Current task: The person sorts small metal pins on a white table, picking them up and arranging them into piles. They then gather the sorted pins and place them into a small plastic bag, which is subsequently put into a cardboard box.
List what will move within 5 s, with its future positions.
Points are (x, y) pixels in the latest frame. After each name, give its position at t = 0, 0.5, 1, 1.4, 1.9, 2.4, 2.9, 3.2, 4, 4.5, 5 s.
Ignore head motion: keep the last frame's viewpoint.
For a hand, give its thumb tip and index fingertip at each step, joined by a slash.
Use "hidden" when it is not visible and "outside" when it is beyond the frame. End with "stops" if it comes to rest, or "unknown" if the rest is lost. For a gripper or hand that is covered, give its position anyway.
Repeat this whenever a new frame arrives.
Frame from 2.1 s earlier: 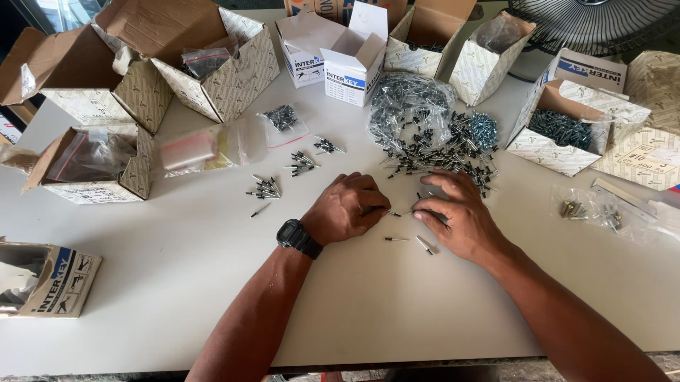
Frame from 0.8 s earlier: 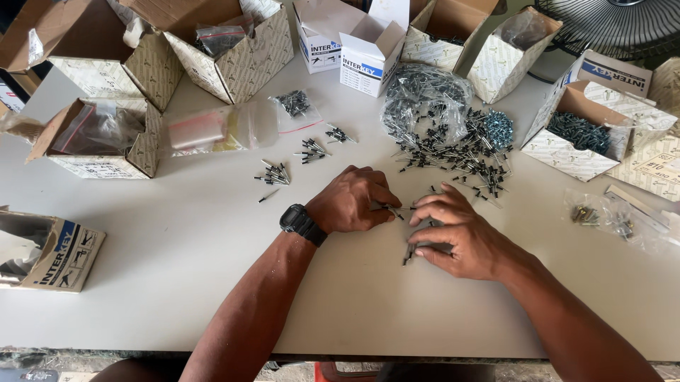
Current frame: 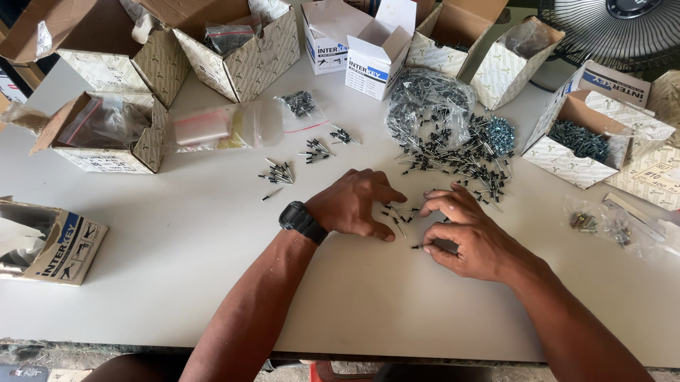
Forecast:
left hand: (391, 236)/(408, 203) (404, 232)/(413, 214) (399, 218)/(406, 214) (383, 199)/(393, 199) (379, 196)/(391, 196) (391, 224)/(401, 207) (394, 227)/(404, 220) (396, 229)/(405, 220) (402, 230)/(408, 210) (404, 229)/(408, 215) (403, 229)/(409, 218)
right hand: (426, 246)/(433, 245) (426, 242)/(421, 231) (433, 230)/(432, 228) (434, 227)/(435, 225) (436, 221)/(439, 220) (436, 218)/(435, 216) (421, 215)/(421, 210) (438, 214)/(436, 206) (410, 219)/(412, 215) (441, 208)/(435, 202) (447, 221)/(446, 216)

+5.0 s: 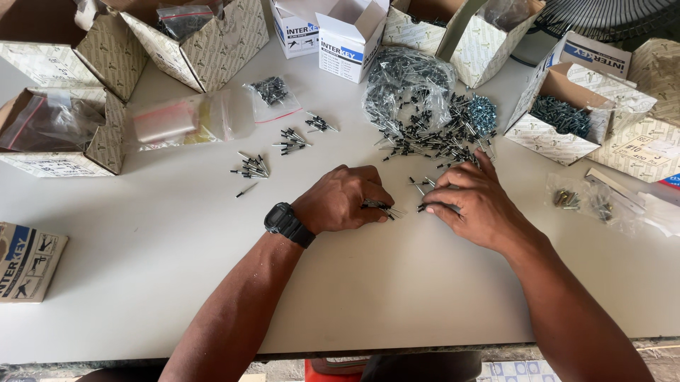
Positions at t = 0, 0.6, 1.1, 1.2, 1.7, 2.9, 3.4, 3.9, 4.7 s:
left hand: (385, 218)/(391, 207) (386, 217)/(390, 196) (385, 219)/(397, 205) (384, 218)/(398, 204) (384, 219)/(390, 196) (359, 176)/(370, 171) (362, 180)/(372, 174) (362, 182)/(371, 176) (363, 191)/(370, 179)
right hand: (431, 207)/(430, 201) (401, 211)/(400, 208) (430, 190)/(430, 186) (425, 192)/(427, 188) (411, 207)/(408, 202) (397, 203)/(393, 197) (393, 206)/(393, 197) (390, 210)/(392, 198) (388, 212)/(390, 197)

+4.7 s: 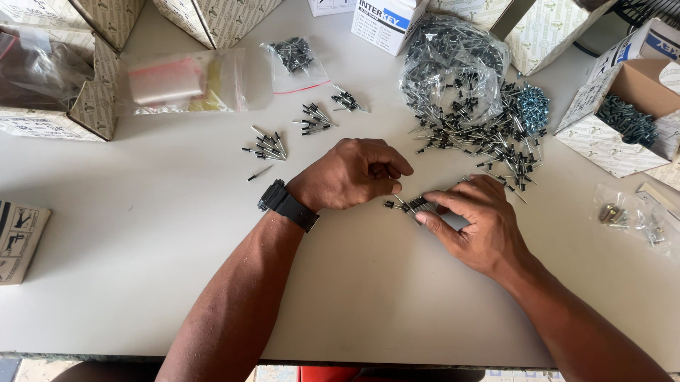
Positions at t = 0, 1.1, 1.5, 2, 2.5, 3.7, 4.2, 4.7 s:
bunch of black-tipped metal pins: (410, 206) (408, 204) (410, 191) (397, 193) (392, 194) (253, 195) (259, 196) (259, 196)
left hand: (397, 187)/(406, 174) (389, 211)/(399, 206) (396, 215)/(401, 201) (387, 213)/(399, 188) (388, 212)/(396, 181) (166, 43)/(187, 60) (171, 44)/(191, 60) (172, 43)/(193, 62)
right hand: (420, 213)/(425, 197) (419, 209)/(417, 195) (414, 193)/(409, 187) (399, 208)/(402, 186) (404, 203)/(394, 196) (260, 199)/(250, 200) (278, 176)/(254, 168) (279, 175)/(258, 159)

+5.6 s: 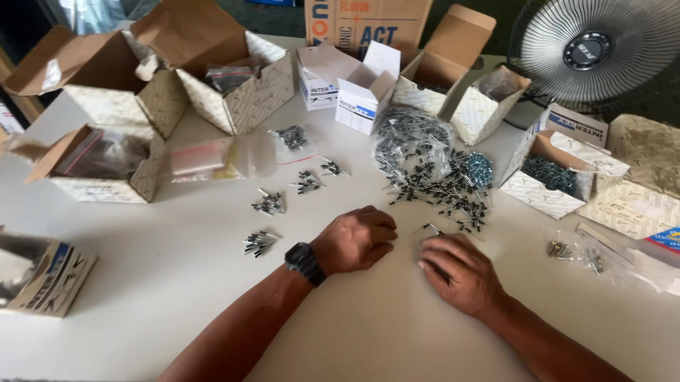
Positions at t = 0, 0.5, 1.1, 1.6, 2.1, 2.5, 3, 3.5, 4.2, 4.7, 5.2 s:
bunch of black-tipped metal pins: hidden hidden (415, 235) (415, 246) (410, 244) (411, 245) (418, 246) (412, 252) stops
left hand: (391, 243)/(392, 241) (412, 236)/(409, 217) (408, 237)/(411, 222) (409, 249)/(413, 242) (403, 253)/(413, 237) (401, 254)/(411, 227) (404, 253)/(416, 237) (407, 253)/(417, 243) (406, 255)/(414, 255) (414, 262)/(414, 252) (410, 263)/(418, 247)
right hand: (421, 261)/(422, 253) (442, 227)/(440, 209) (422, 243)/(422, 210) (460, 227)/(461, 199) (453, 233)/(452, 207) (428, 242)/(426, 211) (438, 258)/(438, 207) (427, 253)/(425, 216) (469, 239)/(458, 231) (425, 245)/(422, 241) (429, 257)/(419, 254)

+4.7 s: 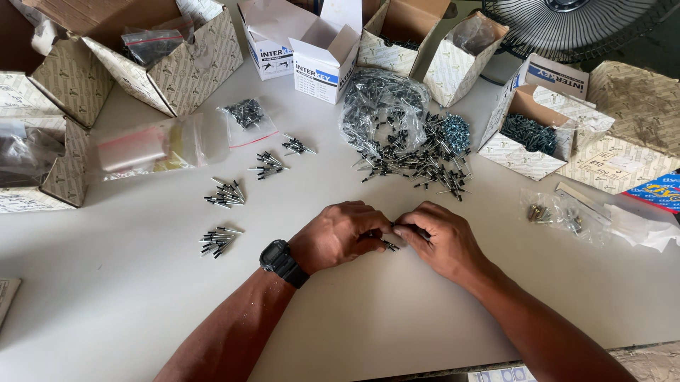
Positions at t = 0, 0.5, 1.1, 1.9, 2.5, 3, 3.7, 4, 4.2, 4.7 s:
left hand: (387, 248)/(387, 237) (383, 249)/(391, 231) (386, 247)/(390, 237) (386, 247)/(388, 241) (385, 246)/(387, 239) (386, 247)/(387, 238) (386, 246)/(385, 240) (383, 246)/(384, 237) (378, 251)/(384, 229) (361, 231)/(370, 216)
right hand: (399, 227)/(396, 223) (403, 240)/(392, 238) (435, 194)/(420, 185) (408, 178)/(405, 170) (407, 210)/(402, 199) (392, 205)/(390, 197) (403, 191)/(403, 191) (420, 203)/(421, 201) (413, 223)/(410, 219) (397, 225)/(388, 221)

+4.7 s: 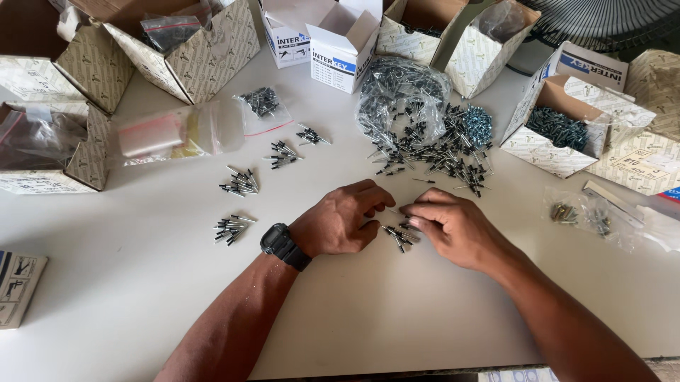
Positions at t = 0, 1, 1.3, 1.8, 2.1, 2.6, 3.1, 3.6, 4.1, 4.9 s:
left hand: (374, 225)/(384, 210) (373, 230)/(393, 211) (372, 224)/(388, 214) (380, 219)/(387, 216) (384, 220)/(387, 216) (384, 215)/(387, 214) stops
right hand: (412, 219)/(402, 216) (414, 224)/(404, 218) (411, 227)/(405, 218) (407, 230)/(407, 215) (410, 230)/(406, 215) (418, 218)/(407, 215) (411, 218)/(404, 212) (408, 222)/(405, 213) (409, 232)/(408, 213) (410, 235)/(407, 214)

